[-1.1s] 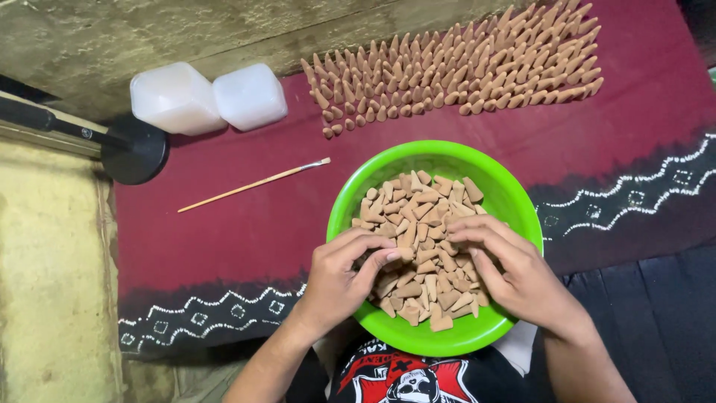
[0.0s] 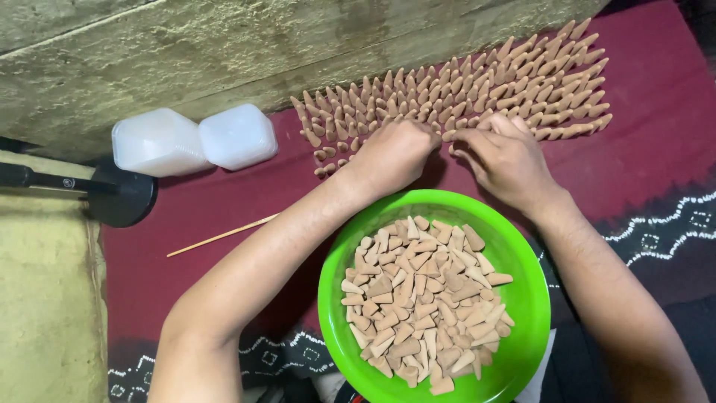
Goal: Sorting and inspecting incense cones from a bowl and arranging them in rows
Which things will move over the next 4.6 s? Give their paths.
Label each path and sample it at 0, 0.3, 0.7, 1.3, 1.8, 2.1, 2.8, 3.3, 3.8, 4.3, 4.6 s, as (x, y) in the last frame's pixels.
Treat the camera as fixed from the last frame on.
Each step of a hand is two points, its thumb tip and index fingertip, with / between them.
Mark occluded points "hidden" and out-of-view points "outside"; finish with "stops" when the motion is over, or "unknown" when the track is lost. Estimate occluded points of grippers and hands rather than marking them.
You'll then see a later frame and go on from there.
tan incense cone: (435, 130) (441, 132) (450, 138) (426, 143) stops
left hand: (425, 154)/(431, 151) (427, 151)/(431, 151) (435, 150)/(435, 155) (365, 238)/(365, 223) (351, 235)/(357, 228) (340, 234)/(347, 226) (343, 235)/(348, 229) (347, 233)/(352, 227) (346, 234)/(352, 228) (346, 239)/(349, 230) (384, 284)/(390, 266)
right hand: (457, 149)/(455, 134) (458, 150)/(456, 131) (492, 163)/(491, 145) (418, 333)/(393, 256) (435, 334)/(413, 321) (379, 317)/(371, 283) (461, 324)/(417, 297) (382, 330)/(377, 317) (387, 321)/(385, 291) (406, 308)/(416, 276) (451, 305)/(456, 279)

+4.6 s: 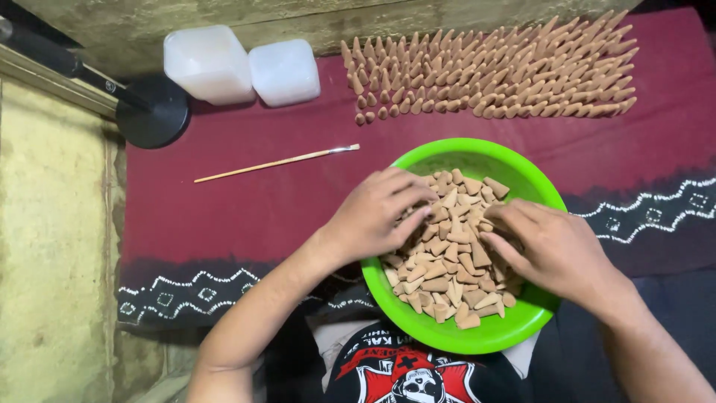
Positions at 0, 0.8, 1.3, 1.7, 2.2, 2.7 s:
left hand: (429, 210)/(435, 195) (448, 252)/(465, 232) (450, 225)/(465, 207) (463, 239)/(472, 223) (455, 238)/(471, 233) (470, 264)/(479, 252)
right hand: (484, 240)/(490, 218) (557, 258)/(532, 246) (504, 258)/(499, 228) (480, 238)/(480, 216) (485, 234)/(485, 221) (509, 230)/(505, 213)

